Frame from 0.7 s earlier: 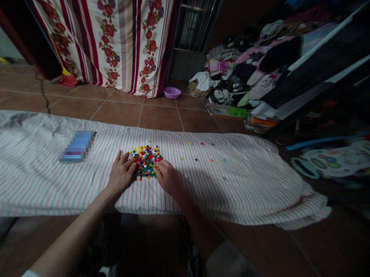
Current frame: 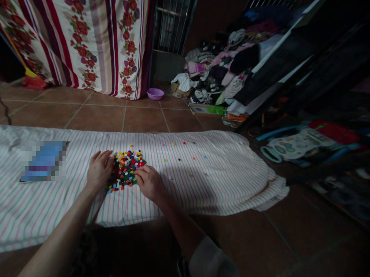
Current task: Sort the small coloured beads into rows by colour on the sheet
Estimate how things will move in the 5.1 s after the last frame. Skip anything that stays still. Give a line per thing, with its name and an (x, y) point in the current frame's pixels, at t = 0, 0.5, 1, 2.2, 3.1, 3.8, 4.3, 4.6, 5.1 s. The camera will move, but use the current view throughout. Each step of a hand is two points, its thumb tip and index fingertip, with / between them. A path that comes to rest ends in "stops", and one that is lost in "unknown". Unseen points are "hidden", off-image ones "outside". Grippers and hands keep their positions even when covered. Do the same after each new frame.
left hand: (113, 157)/(115, 153) (123, 158)/(127, 154) (121, 164)/(128, 164) (112, 174)/(122, 170) (126, 161)/(126, 162) (123, 164)/(126, 164) (122, 165)/(127, 163) (123, 165)/(127, 163) (123, 160)/(126, 160)

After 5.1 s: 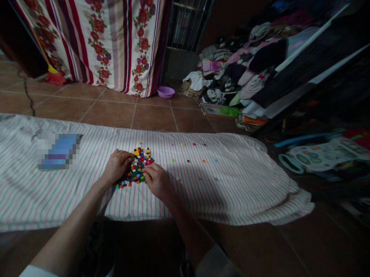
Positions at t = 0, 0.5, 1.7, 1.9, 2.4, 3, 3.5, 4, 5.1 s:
black bead: hidden hidden hidden hidden hidden hidden (176, 161) (223, 173) (230, 179)
left hand: (131, 158)/(134, 158) (125, 159)/(129, 158) (135, 156)/(134, 158) (134, 155)/(134, 157) (139, 162)/(139, 164) (142, 170)/(141, 171) (135, 165)/(136, 165) (132, 160)/(132, 159) (130, 160)/(130, 159)
right hand: (145, 173)/(141, 173) (145, 172)/(140, 173) (145, 174)/(141, 174) (145, 173)/(141, 173) (147, 169)/(142, 161) (143, 173)/(139, 171) (177, 164)/(173, 160) (224, 173)/(222, 171) (232, 183)/(227, 178)

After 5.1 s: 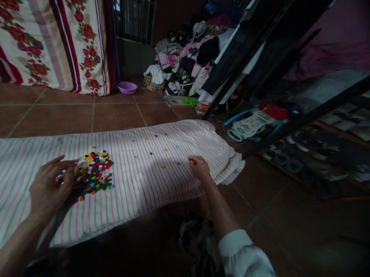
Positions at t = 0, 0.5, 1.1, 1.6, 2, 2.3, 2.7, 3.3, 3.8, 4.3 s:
left hand: (73, 169)/(76, 168) (73, 168)/(76, 167) (71, 170)/(74, 168) (63, 175)/(67, 174) (40, 190)/(54, 186) (49, 201)/(60, 191) (73, 198)/(81, 186) (82, 192)/(84, 185) (78, 190)/(80, 187) (77, 188)/(82, 184)
right hand: (191, 162)/(187, 159) (194, 160)/(191, 156) (153, 158)/(153, 160) (88, 198)/(86, 196) (102, 175)/(99, 174) (100, 182)/(98, 180) (102, 183)/(96, 180) (102, 187)/(93, 184) (101, 187)/(93, 184) (100, 186)/(91, 184)

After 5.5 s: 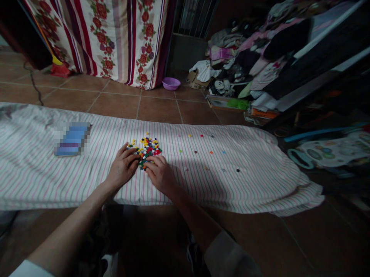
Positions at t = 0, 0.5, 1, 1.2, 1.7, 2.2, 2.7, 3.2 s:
left hand: (137, 161)/(140, 157) (137, 163)/(141, 161) (138, 168)/(141, 165) (138, 168)/(140, 166) (138, 169)/(140, 167) (137, 167)/(138, 167) stops
right hand: (147, 169)/(141, 165) (145, 169)/(141, 164) (143, 170)/(141, 165) (143, 169)/(141, 165) (141, 168)/(140, 166) stops

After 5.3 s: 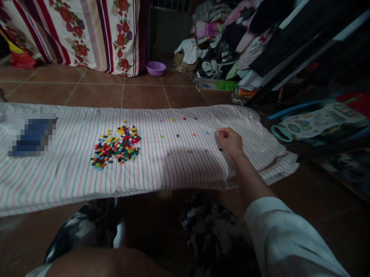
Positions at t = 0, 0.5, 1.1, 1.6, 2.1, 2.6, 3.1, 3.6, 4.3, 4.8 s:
dark green bead: (218, 132) (215, 131) (216, 132) (215, 132) (216, 132) (216, 132) (215, 130) (212, 123) (207, 117) (208, 117)
right hand: (220, 136)/(218, 133) (219, 135)/(214, 131) (219, 133)/(214, 132) (218, 136)/(214, 131) (196, 132)/(192, 128) (170, 148)/(164, 143) (217, 132)/(214, 130) (216, 126)/(211, 125) (210, 119)/(205, 118) (210, 119)/(206, 117)

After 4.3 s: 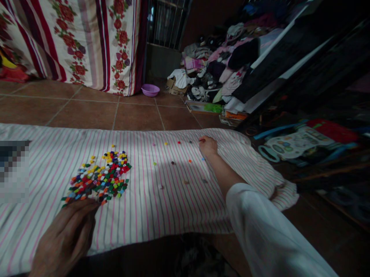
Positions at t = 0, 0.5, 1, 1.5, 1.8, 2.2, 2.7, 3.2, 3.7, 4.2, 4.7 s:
left hand: (91, 223)/(100, 208) (91, 222)/(99, 206) (91, 221)/(101, 209) (92, 218)/(99, 210) (87, 223)/(93, 210) (77, 220)/(81, 202) (88, 214)/(88, 188) (97, 201)/(102, 180) (94, 202)/(105, 186) (104, 209)/(110, 189) (95, 213)/(104, 194)
right hand: (203, 143)/(198, 141) (204, 143)/(199, 141) (205, 144)/(200, 139) (168, 168)/(162, 164) (124, 221)/(117, 211) (129, 196)/(123, 189) (129, 189)/(123, 185) (129, 190)/(123, 188) (128, 190)/(122, 189) (125, 193)/(121, 190) (126, 195)/(122, 191)

